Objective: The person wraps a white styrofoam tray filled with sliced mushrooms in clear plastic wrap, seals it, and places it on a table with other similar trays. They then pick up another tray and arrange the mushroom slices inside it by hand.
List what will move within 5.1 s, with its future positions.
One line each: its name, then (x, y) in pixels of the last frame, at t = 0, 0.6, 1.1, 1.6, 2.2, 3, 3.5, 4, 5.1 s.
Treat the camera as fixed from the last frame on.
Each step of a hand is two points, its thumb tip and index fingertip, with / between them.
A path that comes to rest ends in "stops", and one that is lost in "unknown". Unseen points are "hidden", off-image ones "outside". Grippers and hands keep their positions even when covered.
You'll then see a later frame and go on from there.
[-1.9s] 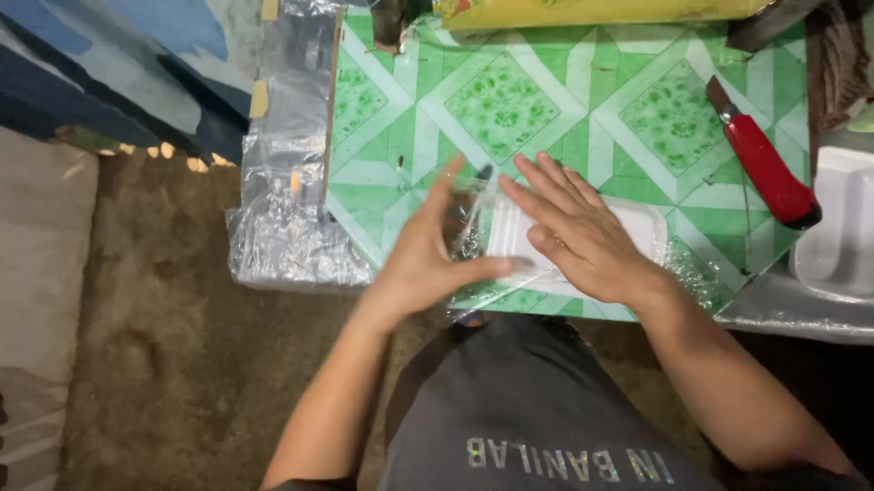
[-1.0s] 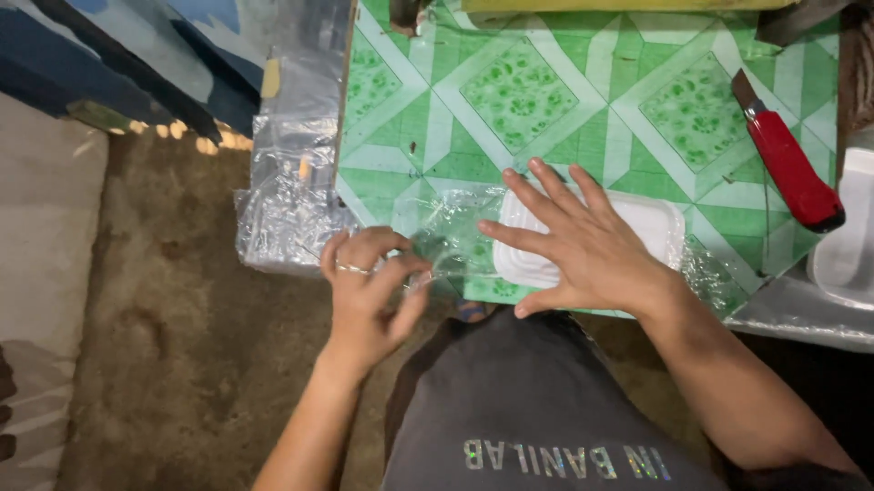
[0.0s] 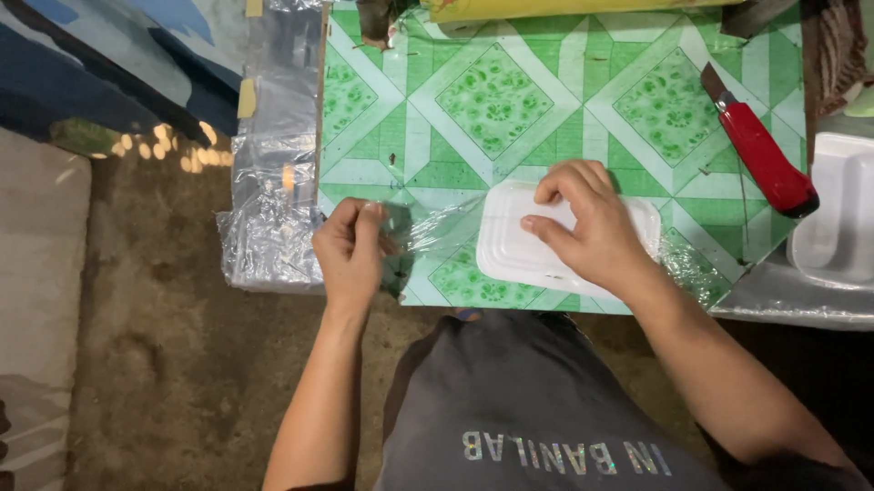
plastic-wrapped white tray of mushrooms: (568, 239) (568, 239) (571, 243) (641, 182) (666, 380) (719, 490) outside outside outside
left hand: (372, 202)/(388, 220) (545, 339)/(543, 286) (561, 321)/(566, 290) (587, 177)/(585, 176) (735, 296)/(712, 289) outside outside outside outside
right hand: (527, 223)/(541, 205) (519, 227)/(516, 193) (601, 173)/(606, 141) outside/(872, 180) (758, 314)/(704, 297) (785, 481)/(773, 415) outside outside/(852, 485) outside

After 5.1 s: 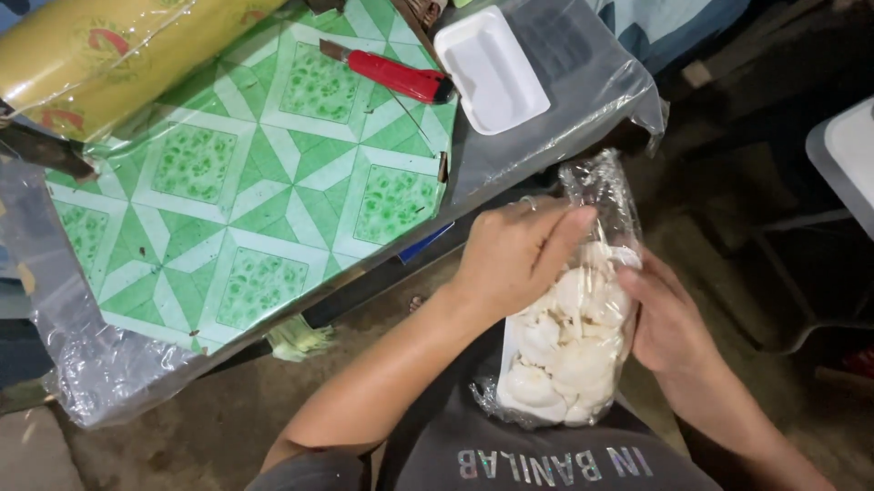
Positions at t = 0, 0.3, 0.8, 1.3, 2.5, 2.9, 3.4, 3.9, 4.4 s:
plastic-wrapped white tray of mushrooms: (568, 336) (568, 346) (570, 342) (575, 337) (572, 348) (561, 346) (565, 346) (588, 358) (593, 375)
left hand: (586, 225)/(583, 231) (603, 245)/(592, 254) (602, 233)/(595, 165) (644, 100)/(624, 102) (652, 213)/(564, 193) (626, 150)/(567, 171) (653, 123)/(696, 73) (610, 252)/(596, 265) (610, 270)/(617, 283)
right hand: (613, 264)/(587, 238) (594, 286)/(589, 264) (584, 332)/(600, 256) (586, 322)/(599, 251) (576, 330)/(587, 255) (570, 324)/(574, 262) (576, 323)/(587, 264) (608, 347)/(612, 281) (673, 300)/(659, 302)

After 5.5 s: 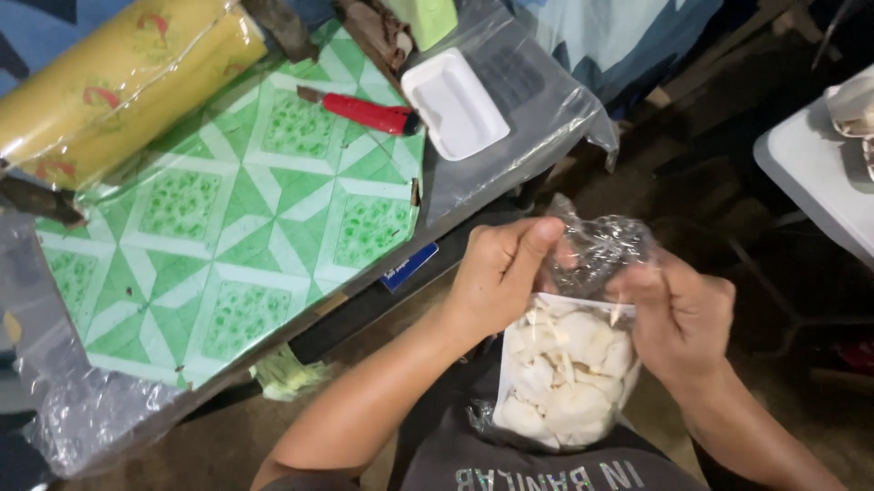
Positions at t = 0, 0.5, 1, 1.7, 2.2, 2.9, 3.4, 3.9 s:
plastic-wrapped white tray of mushrooms: (565, 371) (573, 357) (571, 353) (568, 350) (564, 354) (583, 228) (551, 329) (520, 338)
left hand: (553, 224)/(567, 265) (586, 232)/(589, 264) (574, 210)/(568, 237) (535, 275)/(555, 280) (536, 263)/(578, 261) (445, 205)/(499, 210) (513, 238)/(530, 257) (546, 220)/(555, 223)
right hand: (640, 271)/(615, 287) (646, 245)/(619, 270) (604, 237)/(598, 212) (590, 348)/(633, 279) (609, 320)/(572, 311) (655, 264)/(631, 236) (572, 345)/(531, 300) (523, 357)/(498, 300)

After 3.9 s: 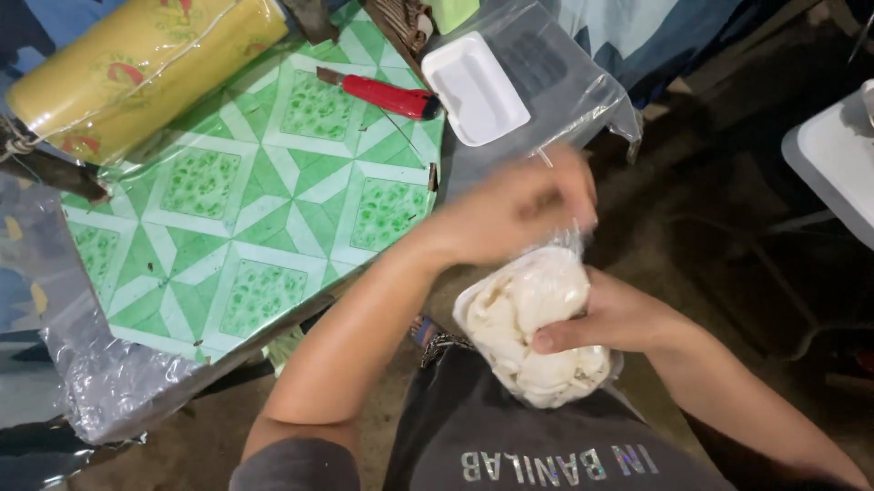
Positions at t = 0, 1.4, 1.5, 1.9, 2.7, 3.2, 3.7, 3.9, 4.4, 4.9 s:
plastic-wrapped white tray of mushrooms: (535, 327) (439, 266) (407, 269) (308, 285) (323, 251) (312, 276) (316, 282) (330, 274) (332, 266) (325, 278)
left hand: (571, 206)/(579, 210) (192, 89)/(201, 101) outside (136, 112)/(113, 98) outside outside outside (107, 78)/(126, 105) (243, 158)/(242, 146) (207, 78)/(209, 89)
right hand: (539, 346)/(514, 290) (427, 276)/(428, 236) (397, 278)/(399, 232) (298, 289)/(301, 244) (310, 259)/(322, 218) (299, 276)/(315, 237) (302, 283)/(320, 246) (315, 277)/(337, 234) (321, 261)/(339, 222) (313, 272)/(332, 236)

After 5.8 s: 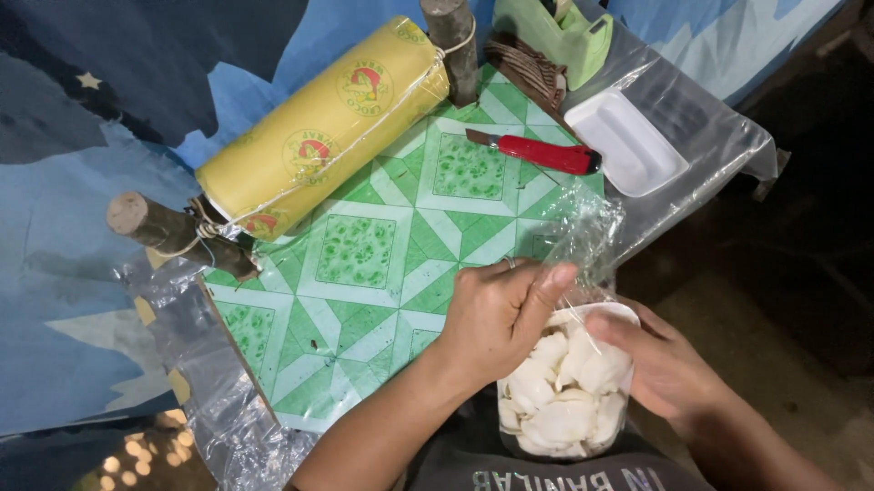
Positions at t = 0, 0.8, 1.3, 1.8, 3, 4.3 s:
plastic-wrapped white tray of mushrooms: (565, 381) (575, 394) (576, 401) (571, 400) (564, 387) (558, 385)
left hand: (564, 276)/(544, 303) (557, 284)/(569, 315) (563, 279)/(586, 315) (538, 254)/(551, 316) (521, 238)/(556, 291) (534, 251)/(526, 257)
right hand: (591, 320)/(562, 292) (700, 238)/(638, 231) (623, 315)/(619, 325) (593, 277)/(583, 298) (599, 260)/(591, 269) (586, 261)/(579, 230)

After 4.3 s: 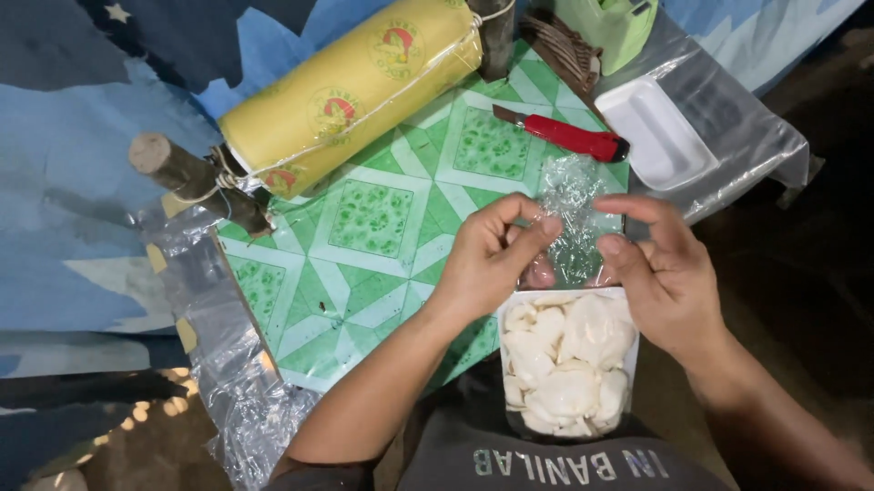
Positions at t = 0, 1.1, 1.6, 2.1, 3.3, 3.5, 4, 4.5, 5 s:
plastic-wrapped white tray of mushrooms: (567, 361) (570, 361) (609, 365) (621, 335) outside outside outside outside outside
left hand: (557, 226)/(547, 232) (527, 280)/(551, 301) (602, 411)/(601, 319) (555, 283)/(587, 281) (866, 452)/(833, 415) outside outside outside outside
right hand: (609, 241)/(604, 209) (600, 327)/(558, 265) (650, 341)/(599, 327) (705, 346)/(643, 310) outside outside outside outside outside

